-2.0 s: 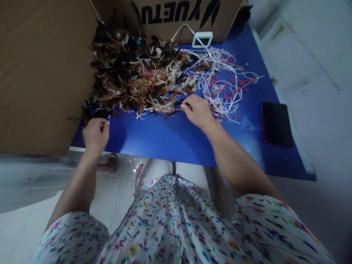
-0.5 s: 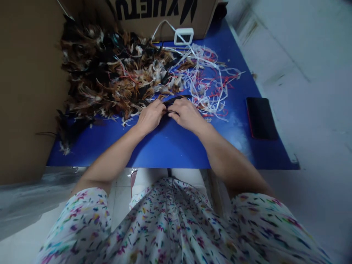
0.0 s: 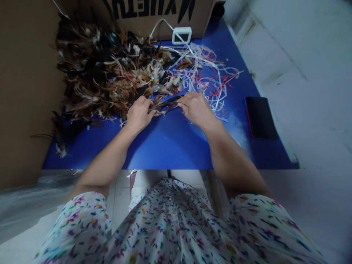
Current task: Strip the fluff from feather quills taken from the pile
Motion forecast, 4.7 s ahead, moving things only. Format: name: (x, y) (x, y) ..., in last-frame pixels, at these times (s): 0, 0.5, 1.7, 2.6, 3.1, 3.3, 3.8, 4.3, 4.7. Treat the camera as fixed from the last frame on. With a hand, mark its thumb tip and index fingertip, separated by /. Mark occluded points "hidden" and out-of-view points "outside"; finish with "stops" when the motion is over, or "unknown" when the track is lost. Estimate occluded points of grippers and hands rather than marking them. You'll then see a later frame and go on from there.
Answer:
short red string: hidden hidden (158, 108) (170, 103) (169, 104) (167, 107) stops
left hand: (153, 111)/(152, 106) (149, 106)/(151, 107) (159, 100)/(153, 104) (145, 88)/(137, 89) (153, 94)/(151, 95) (164, 102)/(161, 108) (160, 105)/(159, 107) (167, 106)/(162, 111) (165, 103)/(160, 109)
right hand: (177, 103)/(175, 107) (183, 97)/(179, 95) (162, 111)/(161, 105) (171, 102)/(172, 103) (166, 105)/(169, 105) (166, 108)/(168, 106) (168, 110)/(168, 108) (167, 111)/(168, 110) (169, 109)/(171, 107)

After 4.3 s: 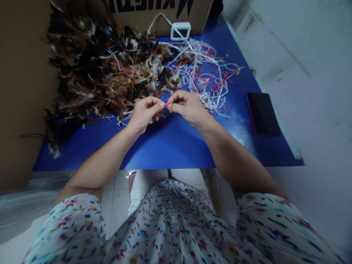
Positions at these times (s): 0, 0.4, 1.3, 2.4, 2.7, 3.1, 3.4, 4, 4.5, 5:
left hand: (166, 102)/(161, 107) (164, 99)/(159, 106) (167, 97)/(161, 105) (167, 109)/(165, 109) (166, 110)/(164, 109) (165, 110)/(164, 109) (164, 109)/(163, 108) (177, 110)/(167, 112) (168, 111)/(164, 113) (167, 110)/(165, 111)
right hand: (167, 108)/(168, 106) (169, 105)/(171, 102) (169, 106)/(166, 102) (166, 105)/(172, 102) (170, 98)/(178, 95) (175, 91)/(183, 90) (179, 85)/(188, 88) (166, 110)/(172, 99) (173, 113)/(166, 109) (174, 110)/(170, 110)

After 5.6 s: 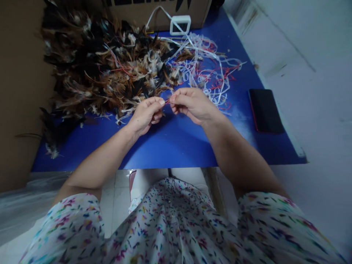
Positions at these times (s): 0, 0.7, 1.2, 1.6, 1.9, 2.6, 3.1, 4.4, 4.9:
left hand: (169, 101)/(161, 106) (167, 105)/(163, 107) (164, 96)/(159, 102) (167, 93)/(159, 101) (170, 97)/(161, 104) (171, 96)/(160, 103) (170, 103)/(163, 95) (169, 105)/(166, 109) (168, 106)/(166, 111)
right hand: (167, 101)/(172, 103) (169, 101)/(174, 100) (165, 103)/(173, 100) (166, 106)/(168, 102) (169, 110)/(172, 106) (168, 104)/(173, 106) (166, 106)/(172, 108) (170, 103)/(174, 104) (167, 102)/(172, 104)

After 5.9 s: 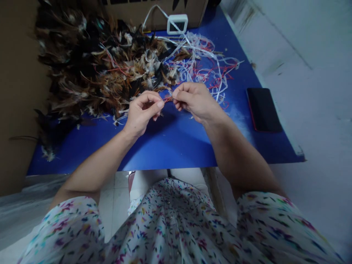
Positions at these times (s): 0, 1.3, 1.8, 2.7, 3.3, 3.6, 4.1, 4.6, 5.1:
left hand: (164, 100)/(159, 106) (166, 93)/(155, 101) (161, 89)/(152, 99) (164, 99)/(157, 103) (168, 97)/(156, 105) (169, 107)/(162, 106) (168, 117)/(166, 113) (167, 112)/(164, 111) (161, 105)/(158, 105)
right hand: (167, 93)/(176, 96) (162, 100)/(167, 103) (176, 93)/(175, 96) (179, 95)/(179, 98) (178, 95)/(178, 95) (174, 88)/(177, 91) (166, 88)/(174, 94) (165, 84)/(175, 93) (162, 92)/(170, 99)

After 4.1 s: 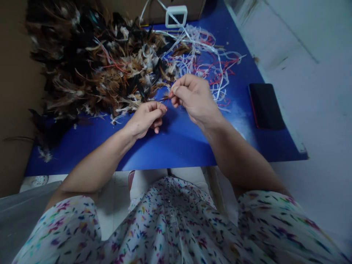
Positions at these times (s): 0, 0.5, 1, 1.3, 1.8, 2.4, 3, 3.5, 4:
short red string: (168, 99) (167, 98) (163, 99) (169, 90) (163, 98) hidden hidden hidden hidden
long curved black feather: hidden hidden hidden hidden hidden hidden (158, 97) (155, 76) (147, 72)
left hand: (167, 115)/(165, 112) (166, 110)/(163, 109) (159, 103)/(157, 103) (155, 91)/(151, 96) (162, 98)/(156, 98) (156, 110)/(157, 109) (162, 103)/(158, 106) (152, 91)/(149, 92) (160, 94)/(154, 105)
right hand: (164, 85)/(173, 91) (163, 81)/(173, 90) (160, 90)/(169, 96) (175, 79)/(181, 80) (165, 96)/(164, 100) (210, 80)/(199, 74) (169, 100)/(164, 101) (168, 92)/(175, 90) (158, 112)/(163, 111)

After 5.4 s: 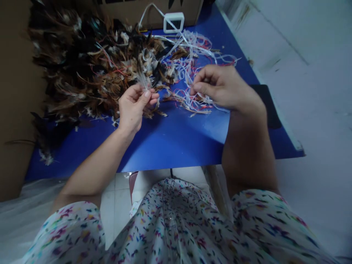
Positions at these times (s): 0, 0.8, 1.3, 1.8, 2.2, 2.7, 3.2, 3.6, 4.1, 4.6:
long curved black feather: (137, 65) (127, 48) (127, 62) (116, 63) (130, 70) (143, 77) (148, 77) (142, 78) (138, 76) (114, 64)
small brown feather: (160, 112) (160, 112) (160, 112) (161, 105) (165, 77) (167, 78) (167, 78) (165, 81) (166, 81) (138, 70)
left hand: (154, 88)/(147, 87) (147, 84)/(145, 90) (144, 83)/(142, 88) (145, 82)/(143, 91) (162, 93)/(155, 100) (169, 101)/(161, 107) (170, 102)/(161, 108) (169, 102)/(162, 108) (170, 101)/(161, 108) (149, 83)/(145, 92)
right hand: (188, 88)/(194, 89) (217, 71)/(209, 66) (164, 115)/(163, 115) (169, 106)/(169, 104) (168, 88)/(177, 93) (158, 92)/(170, 97) (160, 96)/(169, 98) (160, 100)/(166, 101) (157, 98)/(166, 101) (160, 109)/(161, 107)

